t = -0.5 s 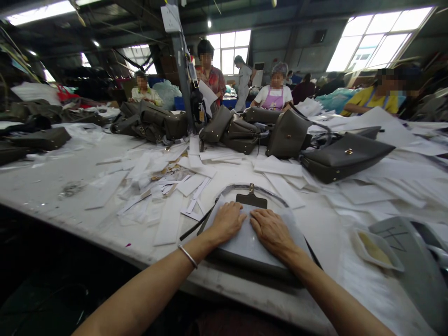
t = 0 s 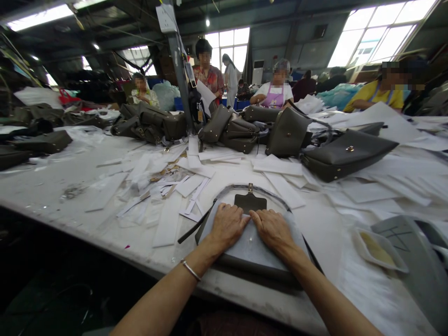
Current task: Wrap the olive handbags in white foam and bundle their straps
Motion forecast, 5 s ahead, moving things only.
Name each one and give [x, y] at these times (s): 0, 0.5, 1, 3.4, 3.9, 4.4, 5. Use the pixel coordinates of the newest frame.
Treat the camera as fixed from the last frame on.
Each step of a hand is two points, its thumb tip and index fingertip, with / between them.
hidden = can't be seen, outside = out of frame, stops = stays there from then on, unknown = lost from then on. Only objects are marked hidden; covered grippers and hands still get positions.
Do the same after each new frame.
olive handbag with gold clasp: [252, 241] [242, 237] [246, 232] [248, 228] [255, 229] [246, 230] [253, 236]
thin translucent white wrapping sheet: [251, 238] [244, 235] [247, 233] [249, 227] [258, 233] [244, 228] [254, 229]
left hand: [249, 217]/[241, 217] [241, 214]/[240, 217] [239, 217]/[241, 216] unknown
right hand: [251, 214]/[255, 222] [247, 213]/[256, 218] [248, 207]/[256, 214] [244, 223]/[248, 220] [257, 261]/[252, 237] [250, 260]/[255, 232] [257, 264]/[250, 238]

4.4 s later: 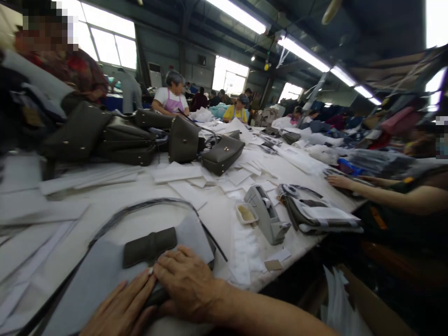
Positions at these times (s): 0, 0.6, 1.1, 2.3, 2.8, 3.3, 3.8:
olive handbag with gold clasp: [143, 275] [155, 276] [148, 281] [149, 273] [151, 275] [149, 277] [147, 279]
thin translucent white wrapping sheet: [140, 274] [155, 267] [146, 274] [149, 269] [151, 270] [147, 266] [145, 268]
white rectangular foam strip: [188, 194] [188, 194] [188, 194] [188, 193] [182, 180] [156, 268] [158, 273]
left hand: [152, 306]/[159, 278] [156, 312]/[159, 283] [148, 312]/[157, 286] [149, 312]/[156, 288] [152, 312]/[155, 284] [154, 313]/[157, 290] [150, 318]/[154, 301]
right hand: [151, 316]/[156, 269] [165, 309]/[151, 281] [154, 278]/[156, 282] [194, 199]/[196, 189] [200, 183]/[204, 187] [172, 271]/[149, 261] [175, 278]/[148, 273]

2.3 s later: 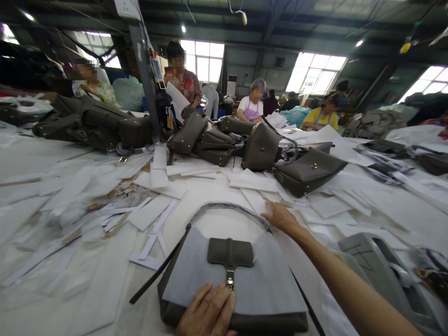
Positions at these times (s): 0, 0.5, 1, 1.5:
white rectangular foam strip: [259, 204] [261, 191] [236, 280] [239, 288]
left hand: [231, 327]/[235, 301] [234, 328]/[238, 299] [236, 331]/[237, 305] [233, 335]/[236, 317]
right hand: [265, 213]/[267, 202] [281, 201]/[284, 206] [251, 292]/[229, 266] [253, 303]/[229, 280]

